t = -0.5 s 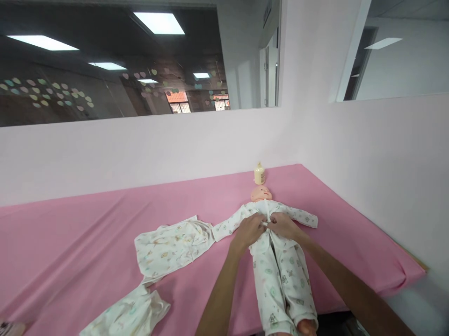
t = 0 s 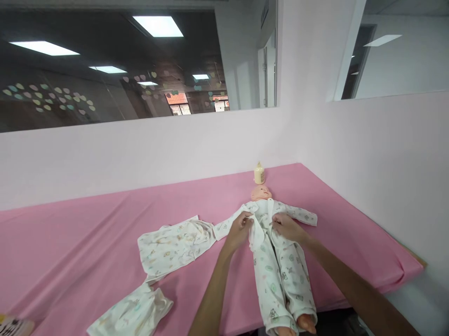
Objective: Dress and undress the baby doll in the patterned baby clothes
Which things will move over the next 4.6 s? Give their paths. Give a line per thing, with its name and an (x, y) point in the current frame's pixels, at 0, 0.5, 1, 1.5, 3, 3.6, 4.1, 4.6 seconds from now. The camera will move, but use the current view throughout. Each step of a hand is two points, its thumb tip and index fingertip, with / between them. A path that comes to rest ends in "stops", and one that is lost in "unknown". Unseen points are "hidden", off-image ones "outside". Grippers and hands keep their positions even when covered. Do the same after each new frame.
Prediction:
green-patterned baby shirt: (262, 219) (290, 217) (288, 215) (249, 229) (290, 218) (295, 219) (308, 221) (316, 222)
left hand: (252, 219)/(253, 220) (232, 216)/(232, 210) (236, 211)/(235, 212) (227, 220)/(225, 223) (225, 221)/(224, 219) (282, 207)/(282, 206) (282, 214)/(282, 206) (298, 217)/(297, 212)
right hand: (274, 224)/(278, 227) (308, 202)/(307, 202) (249, 222)/(242, 211) (254, 213)/(251, 204) (255, 215)/(253, 210) (312, 212)/(311, 216) (344, 207)/(345, 209) (301, 208)/(303, 212)

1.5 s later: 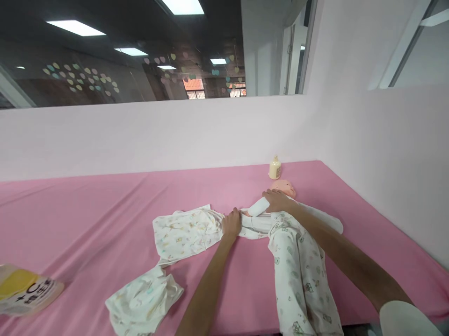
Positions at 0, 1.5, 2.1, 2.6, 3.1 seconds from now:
green-patterned baby shirt: (261, 225) (307, 219) (312, 221) (325, 225) (336, 228)
left hand: (239, 213)/(236, 215) (237, 214)/(236, 212) (300, 207)/(299, 206) (299, 214)/(299, 206) (316, 220)/(315, 214)
right hand: (268, 210)/(265, 199) (271, 213)/(268, 206) (332, 216)/(331, 220) (372, 216)/(372, 218) (321, 211)/(322, 214)

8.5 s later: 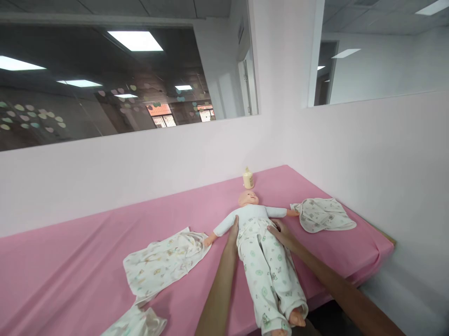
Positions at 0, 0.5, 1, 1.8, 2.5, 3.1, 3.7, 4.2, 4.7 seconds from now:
green-patterned baby pants: (270, 271) (271, 276) (274, 282) (275, 285) (275, 288) (280, 297) (285, 320) outside outside
right hand: (268, 227)/(268, 222) (274, 253)/(273, 234) (291, 286)/(279, 240) (288, 290)/(279, 254) (286, 286)/(285, 268) outside/(288, 269) (301, 329)/(289, 290) outside/(292, 306) outside/(325, 314)

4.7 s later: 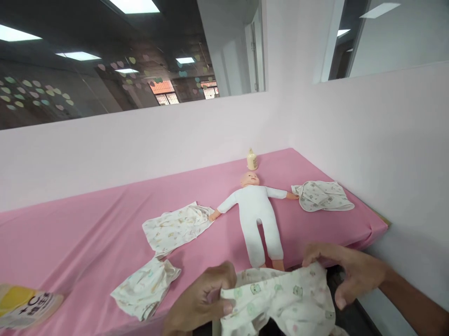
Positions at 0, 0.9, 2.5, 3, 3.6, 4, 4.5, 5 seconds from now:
green-patterned baby pants: (279, 301) hidden (270, 261) (303, 172) (307, 174) stops
yellow-patterned baby shirt: (176, 228) (176, 228) (176, 228) (176, 228) (176, 228) (178, 226) (189, 235) (215, 258)
left hand: (233, 313)/(224, 304) (283, 176)/(285, 167) (258, 237)/(253, 221) (250, 259)/(249, 247) (224, 255)/(224, 246) (182, 237)/(184, 231) unknown
right hand: (341, 315)/(309, 272) (267, 201)/(266, 178) (277, 248)/(260, 238) (305, 171)/(306, 169) (312, 185)/(314, 185) (307, 196)/(307, 191) (294, 194)/(295, 189) (234, 219)/(236, 222)

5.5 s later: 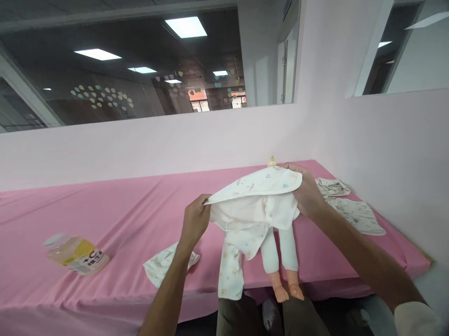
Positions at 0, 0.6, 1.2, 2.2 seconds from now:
yellow-patterned baby shirt: (253, 210) (274, 225) (248, 222) (264, 266)
left hand: (207, 205)/(215, 201) (272, 237)/(273, 252) (220, 216)/(239, 211) (237, 234)/(243, 236)
right hand: (275, 177)/(278, 177) (255, 173)/(249, 169) (254, 226)/(252, 211) (257, 227)/(256, 237)

